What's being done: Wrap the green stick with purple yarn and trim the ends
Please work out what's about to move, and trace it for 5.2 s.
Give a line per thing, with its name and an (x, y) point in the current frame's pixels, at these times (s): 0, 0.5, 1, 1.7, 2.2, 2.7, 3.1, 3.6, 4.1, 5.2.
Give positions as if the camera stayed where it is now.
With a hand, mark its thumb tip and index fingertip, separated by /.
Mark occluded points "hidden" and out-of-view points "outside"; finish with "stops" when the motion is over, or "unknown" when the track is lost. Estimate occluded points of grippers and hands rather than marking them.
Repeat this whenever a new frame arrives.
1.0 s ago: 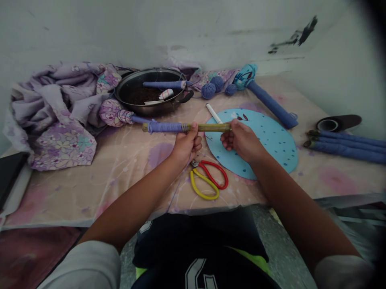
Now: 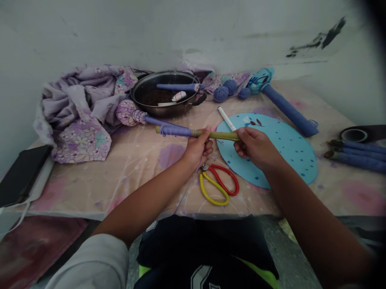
green stick wrapped with purple yarn: (197, 133) (196, 133) (197, 133) (196, 132) (195, 132) (191, 136) (188, 136) (192, 134) (197, 128) (189, 137)
left hand: (214, 126)/(206, 137) (215, 127)/(205, 132) (216, 128)/(208, 130) (219, 131)/(211, 130) (219, 131)/(212, 129) (218, 130)/(212, 132) (218, 133)/(211, 132) (218, 129)/(212, 132) (216, 125)/(207, 139) (224, 135)/(215, 134)
right hand: (238, 128)/(234, 133) (232, 136)/(237, 132) (231, 137)/(239, 130) (233, 135)/(233, 129) (231, 140)/(235, 129) (231, 136)/(235, 133) (228, 138)/(233, 128) (230, 134)/(237, 130) (233, 131)/(239, 130) (232, 128)/(229, 134)

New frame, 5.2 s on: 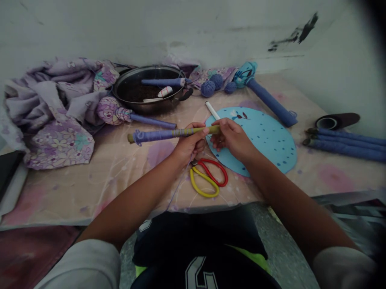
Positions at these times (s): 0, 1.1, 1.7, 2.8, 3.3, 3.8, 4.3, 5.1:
green stick wrapped with purple yarn: (176, 133) (180, 127) (178, 132) (181, 132) (179, 131) (176, 127) (170, 137) (166, 133)
left hand: (210, 129)/(202, 129) (213, 138)/(212, 125) (211, 140)/(210, 128) (216, 132)/(215, 137) (216, 132)/(216, 138) (207, 122)/(204, 136) (207, 125)/(205, 127) (206, 124)/(204, 126)
right hand: (217, 122)/(215, 128) (221, 118)/(214, 129) (204, 123)/(204, 126) (208, 130)/(208, 121) (216, 124)/(214, 122) (214, 123)/(214, 121) (207, 132)/(210, 127) (209, 128)/(209, 124)

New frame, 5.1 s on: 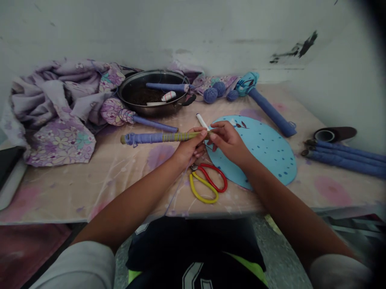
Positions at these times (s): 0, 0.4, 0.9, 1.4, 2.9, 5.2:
green stick wrapped with purple yarn: (168, 137) (172, 140) (172, 138) (173, 138) (165, 136) (180, 133)
left hand: (208, 131)/(205, 132) (208, 133)/(205, 132) (213, 138)/(208, 136) (210, 136)/(206, 134) (209, 135)/(207, 131) (213, 138)/(200, 134)
right hand: (210, 135)/(210, 131) (209, 139)/(215, 134) (215, 132)/(217, 134) (215, 132)/(212, 132) (208, 143)/(213, 137) (218, 130)/(218, 142)

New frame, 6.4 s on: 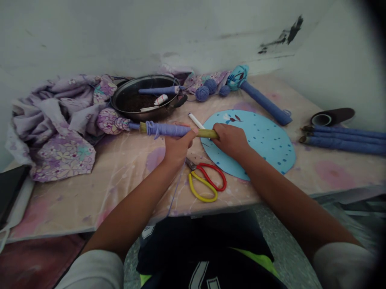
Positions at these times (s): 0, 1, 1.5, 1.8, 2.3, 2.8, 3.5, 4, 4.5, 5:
green stick wrapped with purple yarn: (180, 131) (178, 133) (181, 129) (181, 128) (177, 133) (172, 137) (174, 136) (170, 137) (169, 137) (167, 141)
left hand: (199, 130)/(187, 128) (188, 122)/(193, 134) (191, 124)/(189, 137) (192, 124)/(188, 137) (197, 127)/(192, 137) (197, 128)/(192, 132) (199, 130)/(193, 133) (201, 132)/(195, 132) (204, 134)/(199, 130) (200, 130)/(198, 132)
right hand: (213, 137)/(214, 135) (208, 133)/(213, 131) (211, 135)/(212, 136) (211, 131)/(213, 130) (208, 135)/(212, 133) (207, 134)/(213, 132) (213, 124)/(212, 133) (211, 127)/(210, 130) (207, 134)/(209, 133) (206, 136)/(208, 132)

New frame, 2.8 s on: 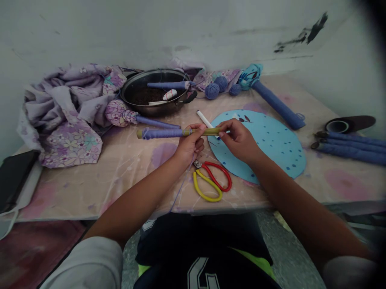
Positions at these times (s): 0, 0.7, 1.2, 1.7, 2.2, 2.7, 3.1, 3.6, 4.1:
green stick wrapped with purple yarn: (180, 132) (182, 132) (178, 133) (177, 132) (176, 136) (175, 137) (173, 135) (177, 124) (175, 138)
left hand: (207, 125)/(201, 129) (209, 127)/(202, 130) (211, 129)/(204, 129) (214, 132)/(208, 127) (210, 127)/(207, 129) (211, 130)/(207, 129) (212, 131)/(209, 128) (214, 133)/(211, 129) (214, 135)/(213, 127)
right hand: (216, 132)/(222, 130) (223, 122)/(222, 132) (222, 125)/(219, 128) (217, 132)/(218, 131) (216, 134)/(218, 130) (217, 136)/(222, 132) (217, 136)/(218, 127) (214, 134)/(210, 133) (222, 125)/(216, 131)

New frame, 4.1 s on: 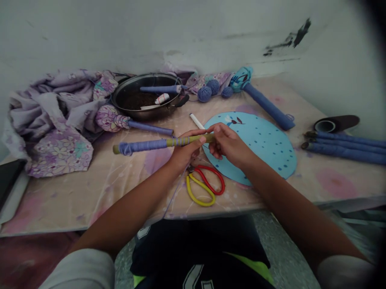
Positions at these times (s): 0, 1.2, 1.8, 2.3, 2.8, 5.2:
green stick wrapped with purple yarn: (166, 143) (166, 149) (155, 145) (158, 146) (156, 143) (150, 135)
left hand: (205, 139)/(205, 131) (208, 142)/(205, 131) (205, 139)/(203, 131) (202, 136)/(202, 129) (201, 134)/(199, 122) (202, 137)/(197, 121)
right hand: (212, 129)/(208, 135) (209, 132)/(210, 136) (203, 144)/(209, 140) (203, 144)/(207, 142) (205, 134)/(207, 138) (198, 141)/(197, 145)

